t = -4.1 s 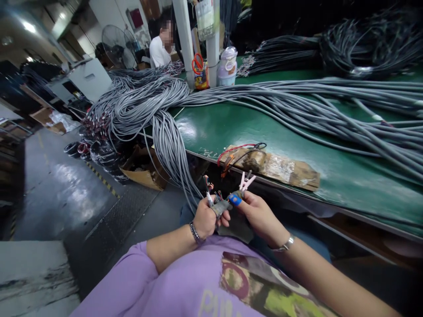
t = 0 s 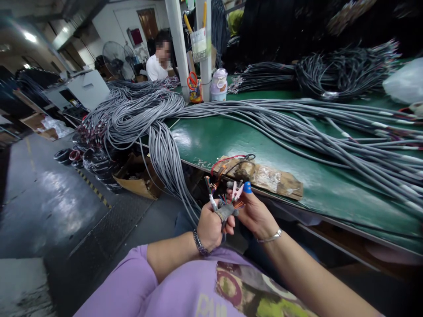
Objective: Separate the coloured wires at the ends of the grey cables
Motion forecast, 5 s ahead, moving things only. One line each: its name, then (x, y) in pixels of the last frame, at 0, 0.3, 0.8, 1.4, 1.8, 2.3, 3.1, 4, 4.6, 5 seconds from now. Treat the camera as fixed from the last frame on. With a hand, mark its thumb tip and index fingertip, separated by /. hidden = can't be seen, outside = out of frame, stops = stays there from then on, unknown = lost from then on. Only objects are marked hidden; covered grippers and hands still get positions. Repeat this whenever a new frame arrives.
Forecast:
grey cables with coloured wire ends: (214, 205) (215, 207) (218, 215) (215, 211) (213, 214) (214, 216) (204, 208) (214, 200) (214, 204) (212, 204)
left hand: (234, 203)/(229, 212) (235, 204)/(230, 215) (239, 222)/(231, 229) (234, 214)/(230, 223) (232, 217)/(229, 227) (233, 219)/(228, 227) (221, 205)/(220, 213) (234, 202)/(231, 211) (236, 209)/(231, 217) (233, 205)/(231, 214)
right hand: (244, 181)/(232, 189) (246, 182)/(232, 189) (232, 214)/(234, 218) (234, 215)/(236, 219) (228, 204)/(227, 213) (222, 212)/(228, 218) (225, 211)/(230, 216) (246, 182)/(234, 195) (249, 180)/(233, 189) (243, 185)/(237, 194)

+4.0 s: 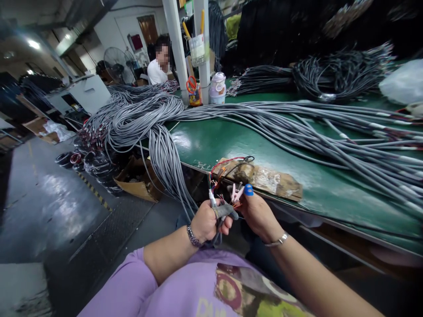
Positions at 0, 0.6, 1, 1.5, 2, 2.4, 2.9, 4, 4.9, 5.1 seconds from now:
grey cables with coloured wire ends: (213, 203) (214, 207) (212, 207) (213, 208) (210, 211) (212, 209) (210, 210) (207, 212) (212, 211) (212, 211)
left hand: (234, 205)/(231, 214) (236, 211)/(231, 219) (232, 207)/(231, 216) (233, 208)/(231, 218) (228, 209)/(227, 219) (230, 206)/(229, 216) (228, 207)/(228, 215) (228, 217)/(228, 213) (232, 213)/(233, 211) (233, 215)/(234, 212)
right hand: (245, 185)/(234, 197) (248, 182)/(233, 192) (242, 188)/(236, 196) (242, 183)/(234, 189) (243, 184)/(232, 189) (244, 185)/(231, 193) (249, 186)/(234, 193) (231, 208)/(232, 212) (245, 182)/(229, 189) (246, 183)/(229, 190)

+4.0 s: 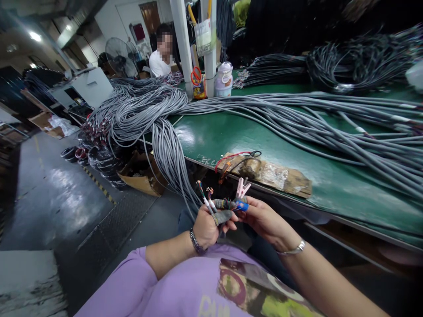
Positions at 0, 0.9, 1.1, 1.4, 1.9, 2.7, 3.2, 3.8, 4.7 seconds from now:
grey cables with coloured wire ends: (211, 207) (216, 206) (216, 206) (207, 210) (222, 215) (202, 201) (205, 203) (209, 205) (228, 217)
left hand: (233, 212)/(233, 208) (237, 208)/(238, 207) (238, 210)/(239, 208) (230, 211)/(231, 206) (231, 211)/(235, 202) (221, 199)/(222, 195) (226, 203)/(224, 206) (228, 203)/(228, 200) (241, 224)/(234, 222)
right hand: (236, 203)/(237, 207) (251, 177)/(234, 184) (253, 178)/(234, 185) (253, 178)/(237, 186) (254, 181)/(239, 190) (252, 186)/(242, 192) (241, 202)/(231, 196) (237, 204)/(234, 195) (242, 206)/(243, 215)

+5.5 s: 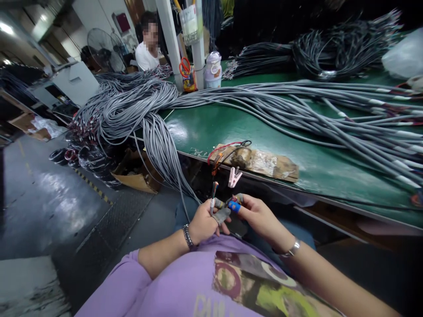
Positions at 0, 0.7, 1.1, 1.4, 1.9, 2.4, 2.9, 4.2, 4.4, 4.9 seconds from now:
grey cables with coloured wire ends: (213, 205) (203, 201) (205, 202) (203, 201) (206, 202) (208, 201) (205, 201) (213, 186) (213, 187) (212, 191)
left hand: (233, 212)/(225, 211) (221, 198)/(217, 206) (223, 203)/(218, 210) (222, 202)/(216, 208) (225, 205)/(219, 212) (227, 204)/(221, 213) (223, 201)/(217, 209) (231, 191)/(224, 196) (232, 193)/(226, 196) (230, 197)/(224, 202)
right hand: (228, 204)/(231, 207) (227, 203)/(231, 209) (222, 201)/(225, 204) (226, 203)/(228, 206) (222, 200)/(224, 203) (222, 197)/(227, 201) (227, 196)/(228, 203) (241, 170)/(233, 181) (240, 167)/(232, 177) (244, 167)/(233, 178)

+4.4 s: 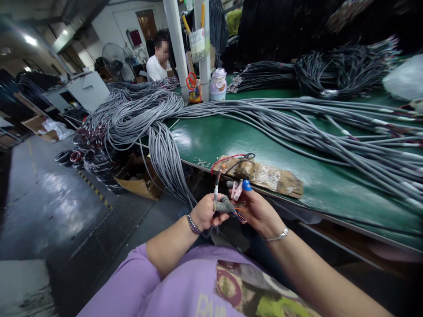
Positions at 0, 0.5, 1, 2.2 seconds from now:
left hand: (235, 205)/(229, 208) (233, 210)/(227, 214) (230, 204)/(224, 207) (236, 217)/(231, 221)

